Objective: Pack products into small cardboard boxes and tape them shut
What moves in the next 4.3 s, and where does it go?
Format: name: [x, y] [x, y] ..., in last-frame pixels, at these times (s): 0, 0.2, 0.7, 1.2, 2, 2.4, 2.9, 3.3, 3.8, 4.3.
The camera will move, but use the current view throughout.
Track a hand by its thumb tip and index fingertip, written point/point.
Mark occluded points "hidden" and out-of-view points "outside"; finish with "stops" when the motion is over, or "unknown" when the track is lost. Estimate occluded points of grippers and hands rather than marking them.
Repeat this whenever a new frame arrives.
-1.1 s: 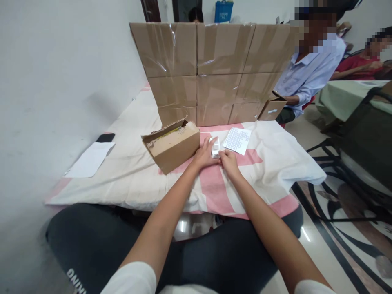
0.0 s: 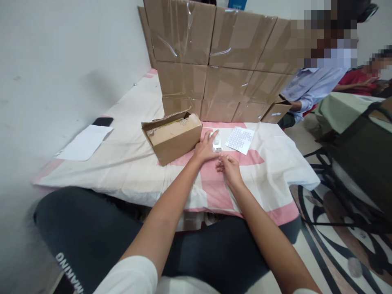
strip of clear tape: [220, 156] [220, 155] [218, 157] [218, 160] [223, 167] [225, 168] hidden hidden hidden hidden
left hand: [220, 154]/[217, 130] [220, 153]/[217, 131] [221, 152]/[215, 131] [221, 149]/[212, 128] [220, 150]/[212, 129] [215, 142]/[213, 128] [237, 168]/[244, 160] [239, 161]/[242, 152] [237, 162]/[241, 158] [239, 162]/[242, 158]
right hand: [220, 153]/[224, 162] [219, 155]/[224, 163] [219, 159]/[227, 165] [225, 164]/[234, 171] [235, 178]/[245, 190] [234, 178]/[242, 191] [228, 179]/[236, 191] [229, 176]/[236, 188] stops

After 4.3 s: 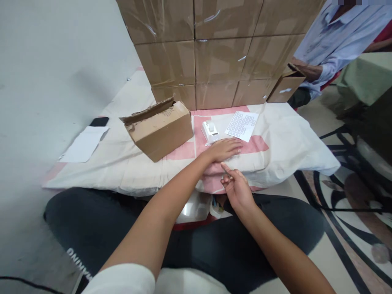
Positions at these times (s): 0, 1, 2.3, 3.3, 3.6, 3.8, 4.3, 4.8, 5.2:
strip of clear tape: hidden [260, 144] [102, 78] [154, 117] [162, 122] [166, 124] [169, 125] [170, 126] [174, 123]
left hand: [240, 151]/[244, 146] [234, 141]/[237, 141] [150, 152]/[141, 128] [153, 148]/[151, 133] [150, 148]/[149, 134] [152, 149]/[150, 134] [153, 148]/[151, 134] [138, 122]/[140, 109] [143, 120]/[152, 108]
right hand: [226, 169]/[234, 177] [262, 157]/[282, 183] [109, 75]/[114, 69] [158, 118]/[166, 114] [166, 123]/[176, 119] [169, 125]/[181, 120] [172, 126]/[183, 122] [173, 124]/[186, 125] [173, 128]/[190, 133]

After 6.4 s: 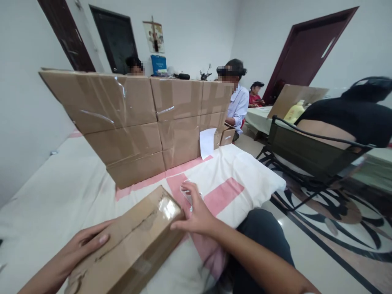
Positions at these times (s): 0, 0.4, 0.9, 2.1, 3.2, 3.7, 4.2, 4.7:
small cardboard box: [130, 243] [150, 255] [166, 265] [91, 279] [86, 268] stops
sheet of blue-bordered labels: [207, 143] [207, 143] [207, 143] hidden [161, 249] [159, 251] [174, 231] [178, 238]
strip of clear tape: [168, 207] [166, 233] [189, 245] [127, 225] [130, 212] stops
right hand: [171, 233]/[178, 191] [173, 285]/[179, 200] outside/[205, 208] unknown

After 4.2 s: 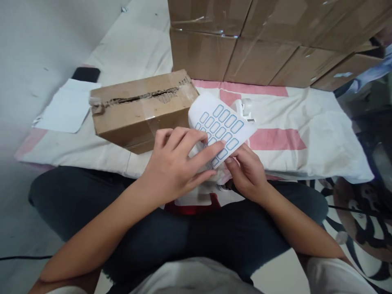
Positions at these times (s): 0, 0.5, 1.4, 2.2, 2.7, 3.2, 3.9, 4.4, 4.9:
sheet of blue-bordered labels: [220, 128] [220, 137] [217, 133] [223, 135] [216, 153] [248, 137] [282, 120] stops
small label sticker: hidden hidden hidden hidden [216, 155] hidden hidden [206, 153] [216, 143]
left hand: [214, 168]/[219, 145] [216, 161]/[217, 152] [208, 157]/[213, 157] [216, 161]/[217, 155] [210, 154]/[208, 156] [204, 154]/[206, 155] [205, 158]/[206, 157] [203, 154]/[205, 152] [203, 150]/[202, 149]
right hand: [226, 159]/[217, 160] [211, 168]/[213, 165] [217, 165]/[211, 168] [220, 164]/[216, 164] [233, 154]/[232, 154] unknown

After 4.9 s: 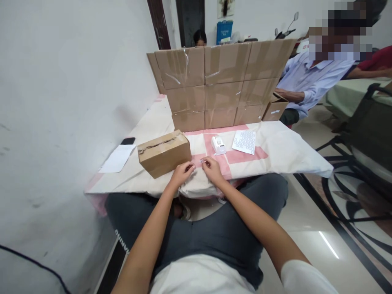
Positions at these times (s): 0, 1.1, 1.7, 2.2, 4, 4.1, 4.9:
small cardboard box: [164, 153] [164, 153] [164, 153] [167, 150] hidden hidden [265, 124]
small label sticker: [202, 161] [210, 179] hidden hidden hidden hidden [270, 136]
left hand: [195, 167]/[195, 168] [195, 170]/[195, 171] [194, 172]/[194, 172] [145, 148]/[149, 147] [157, 157]/[169, 158] [159, 157]/[170, 160] [175, 160]/[177, 163]
right hand: [203, 162]/[199, 162] [209, 180]/[205, 178] [216, 179]/[212, 180] [218, 177]/[214, 177] unknown

